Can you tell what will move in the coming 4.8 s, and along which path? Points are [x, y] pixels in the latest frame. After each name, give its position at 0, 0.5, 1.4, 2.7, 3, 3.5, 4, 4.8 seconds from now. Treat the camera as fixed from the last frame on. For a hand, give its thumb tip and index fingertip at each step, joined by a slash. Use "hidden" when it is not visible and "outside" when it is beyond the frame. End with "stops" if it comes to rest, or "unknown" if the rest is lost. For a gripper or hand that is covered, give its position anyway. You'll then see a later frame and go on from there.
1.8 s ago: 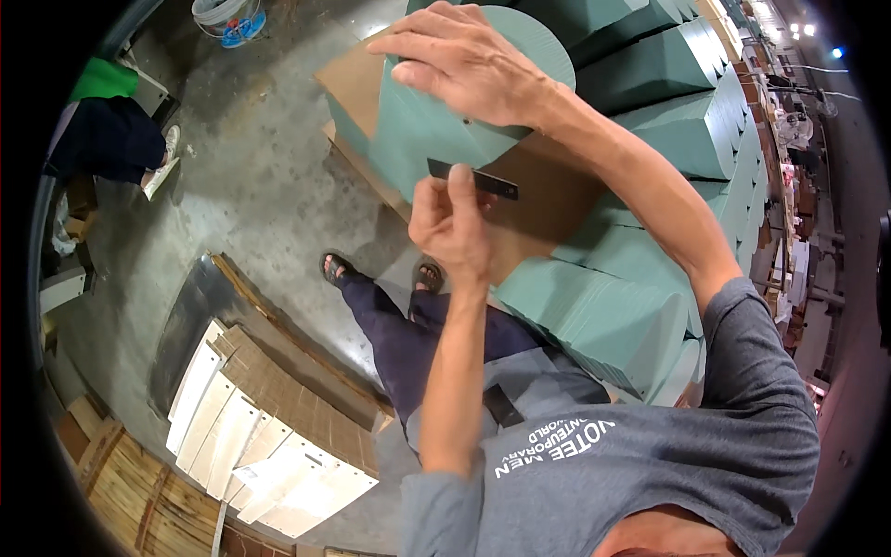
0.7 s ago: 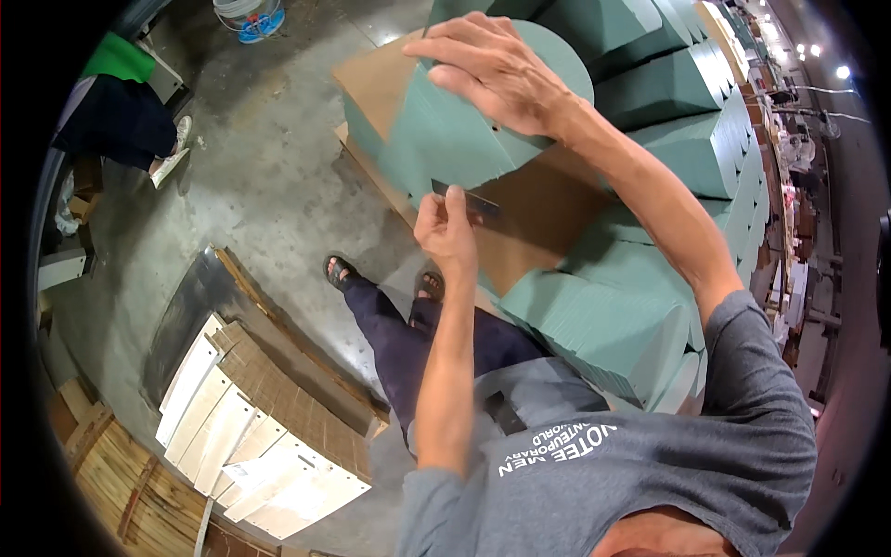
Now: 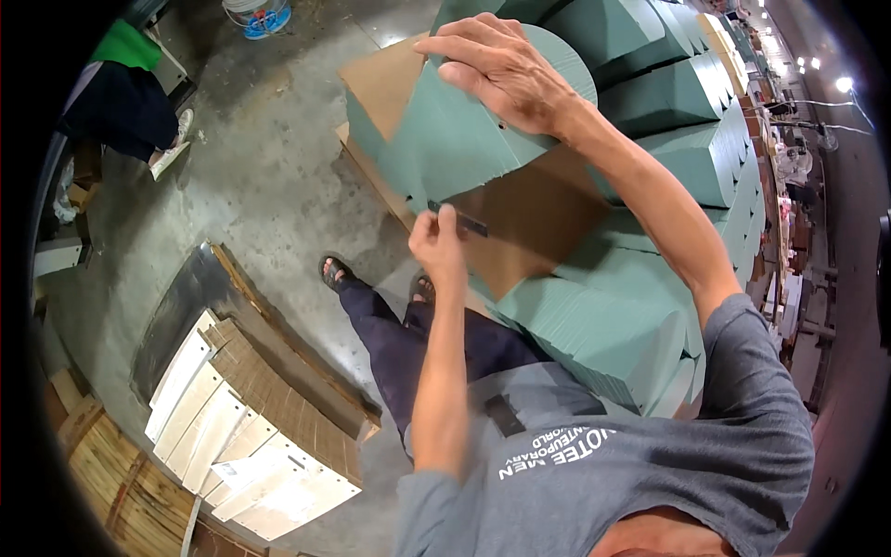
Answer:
flat dark metal blade: [459, 219] [467, 213] [491, 205] [493, 208] [495, 210] [469, 184] [511, 195] [474, 209]
left hand: [448, 203]/[453, 224] [457, 203]/[458, 195] [482, 198]/[471, 180] [484, 196]/[470, 180] [483, 197]/[469, 181] [464, 185]/[462, 181] [496, 172]/[492, 182] [452, 196]/[454, 207]

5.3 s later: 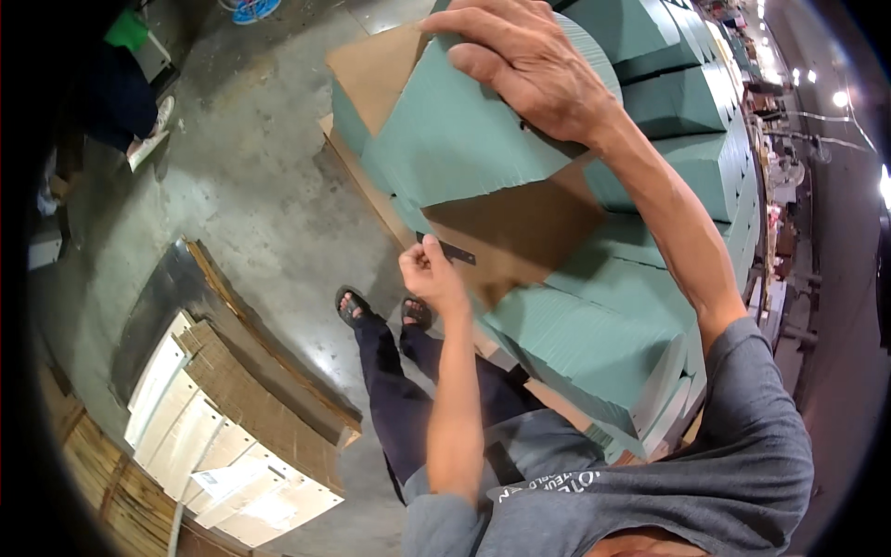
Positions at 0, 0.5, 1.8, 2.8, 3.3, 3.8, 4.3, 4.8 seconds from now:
flat dark metal blade: [447, 249] [348, 342] [360, 185] [373, 158] [392, 137] [340, 124] [177, 143] [194, 81]
left hand: [428, 236]/[429, 246] [330, 327]/[333, 335] [353, 176]/[353, 180] [374, 155]/[371, 160] [392, 115]/[390, 123] [335, 109]/[337, 115] [174, 131]/[177, 133] [193, 58]/[200, 67]
right hand: [462, 53]/[440, 15] [456, 60]/[430, 12] [445, 257]/[444, 252] [443, 441]/[425, 435] [440, 211]/[433, 205] [428, 162]/[431, 155] [290, 139]/[302, 130] unknown

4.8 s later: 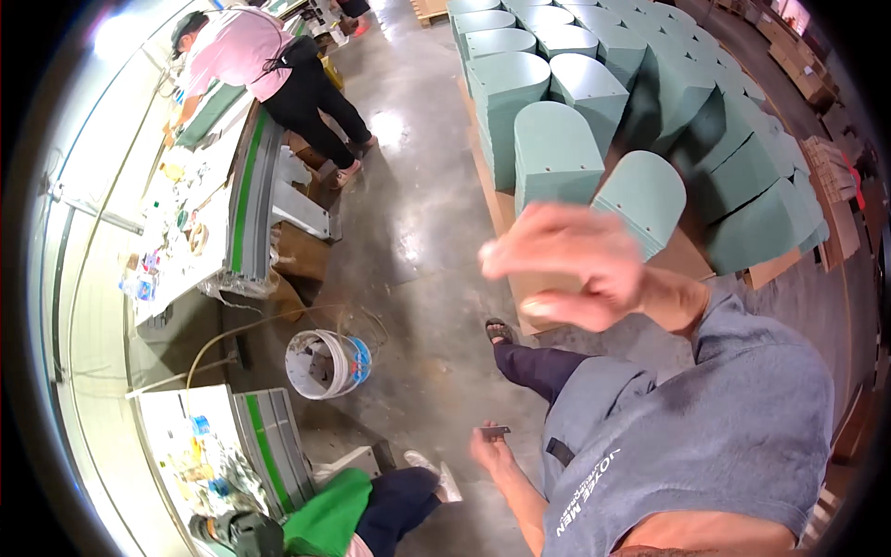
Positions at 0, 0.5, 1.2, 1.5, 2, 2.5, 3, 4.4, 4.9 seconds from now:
flat dark metal blade: [494, 432] [463, 349] [412, 207] [394, 152] [380, 156] [393, 133] [395, 140] [404, 147] [427, 148]
left hand: [474, 431]/[477, 426] [378, 365]/[384, 363] [341, 202]/[349, 198] [394, 137]/[401, 138] [383, 143]/[389, 145] [393, 122]/[400, 125] [396, 129]/[403, 131] [406, 144]/[414, 143] [431, 142]/[440, 146]

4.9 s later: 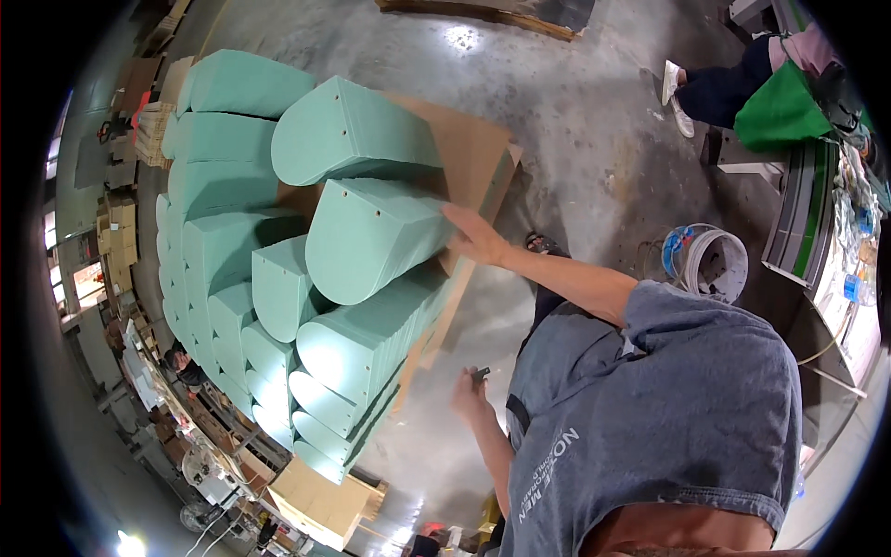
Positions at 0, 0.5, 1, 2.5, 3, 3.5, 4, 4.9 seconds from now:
flat dark metal blade: [480, 373] [485, 371] [507, 418] hidden [520, 403] hidden hidden [464, 452]
left hand: [473, 374]/[468, 366] [472, 374]/[471, 366] [497, 424]/[495, 417] [525, 427]/[526, 420] [512, 409]/[514, 402] [517, 402]/[516, 397] [484, 425]/[487, 421] [454, 457]/[454, 449]
right hand: [456, 240]/[444, 205] [494, 282]/[487, 261] [411, 309]/[411, 294] [433, 280]/[430, 264] [433, 279]/[433, 266] [439, 280]/[444, 275] [441, 349]/[420, 331] [418, 347]/[409, 325]

